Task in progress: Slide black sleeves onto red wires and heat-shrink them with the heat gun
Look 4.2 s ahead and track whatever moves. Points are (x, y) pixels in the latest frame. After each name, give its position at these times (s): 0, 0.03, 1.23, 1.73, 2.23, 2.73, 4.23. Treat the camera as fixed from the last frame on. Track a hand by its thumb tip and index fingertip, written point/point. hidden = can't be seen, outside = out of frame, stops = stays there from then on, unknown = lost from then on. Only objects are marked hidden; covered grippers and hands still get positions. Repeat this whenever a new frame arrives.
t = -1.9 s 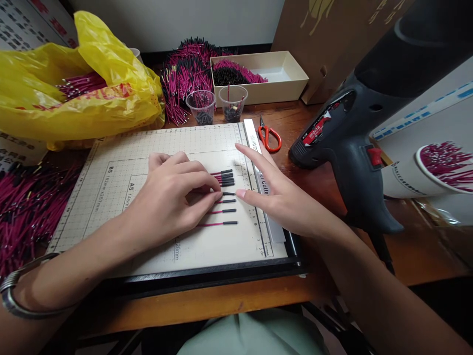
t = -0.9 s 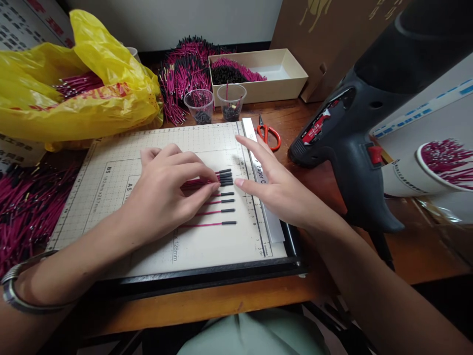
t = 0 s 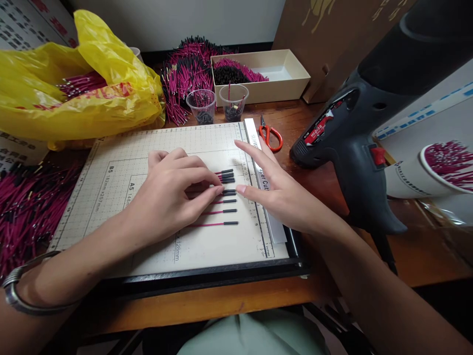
left hand: (222, 187)/(218, 194) (222, 187)/(218, 194) (223, 185)/(219, 193) (223, 186)/(220, 193) (227, 168)/(218, 174) (221, 174)/(215, 181) (223, 176)/(217, 183)
right hand: (239, 187)/(231, 142) (239, 187)/(230, 142) (239, 184)/(230, 142) (238, 185)/(231, 143) (238, 171)/(235, 130) (238, 177)/(237, 135) (240, 178)/(234, 135)

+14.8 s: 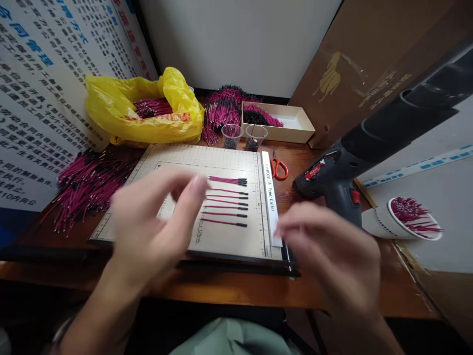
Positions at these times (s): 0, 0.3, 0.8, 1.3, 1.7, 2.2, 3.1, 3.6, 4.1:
left hand: (199, 187)/(198, 200) (252, 120)/(239, 136) (240, 173)/(234, 178) (241, 180)/(237, 185) (243, 181)/(237, 186) (243, 184)/(234, 189) (244, 186)/(237, 189) (242, 179)/(236, 182) (243, 179)/(237, 183)
right hand: (279, 231)/(270, 227) (260, 158)/(265, 141) (250, 183)/(253, 156) (249, 185)/(251, 158) (250, 186)/(251, 159) (249, 187)/(251, 159) (251, 186)/(251, 158) (250, 183)/(251, 155) (250, 182)/(252, 154)

